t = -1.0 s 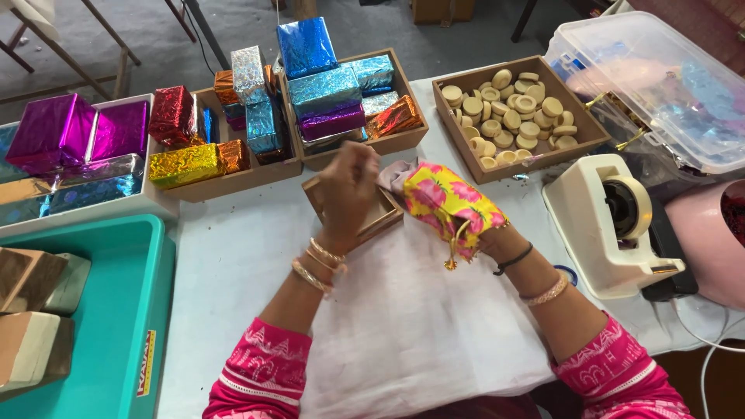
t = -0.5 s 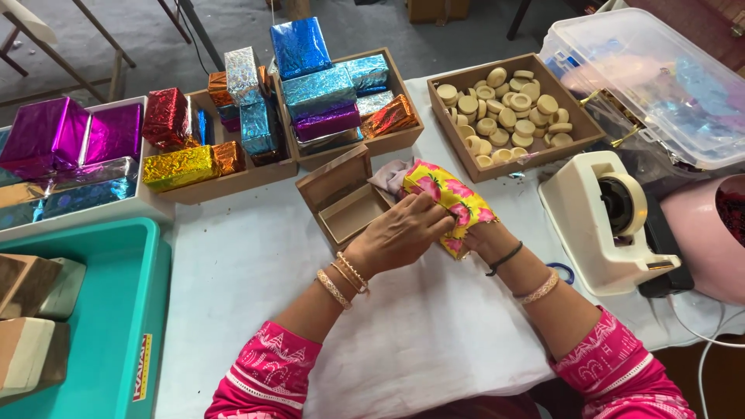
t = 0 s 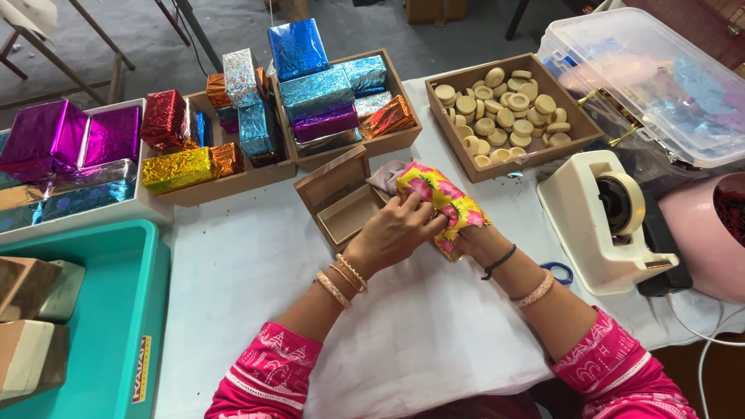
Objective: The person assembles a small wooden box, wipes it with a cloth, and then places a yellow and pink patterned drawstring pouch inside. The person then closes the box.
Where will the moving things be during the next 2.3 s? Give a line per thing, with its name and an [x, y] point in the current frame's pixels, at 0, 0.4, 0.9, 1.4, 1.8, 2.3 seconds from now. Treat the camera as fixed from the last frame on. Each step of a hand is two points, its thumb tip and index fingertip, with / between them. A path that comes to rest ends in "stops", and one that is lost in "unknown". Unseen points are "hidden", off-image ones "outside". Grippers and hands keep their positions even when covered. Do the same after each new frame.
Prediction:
yellow and pink floral drawstring pouch: [435, 199] [422, 198] [422, 190] [426, 192] [427, 189] [432, 196]
left hand: [424, 225]/[435, 215] [400, 227]/[398, 231] [406, 222]/[398, 220] [410, 223]/[407, 222] [415, 214]/[416, 202] [407, 201]/[405, 182]
right hand: [437, 190]/[415, 183] [418, 192]/[405, 179] [413, 210]/[408, 186] [423, 207]/[413, 192] [429, 181]/[409, 175] [429, 189]/[414, 188]

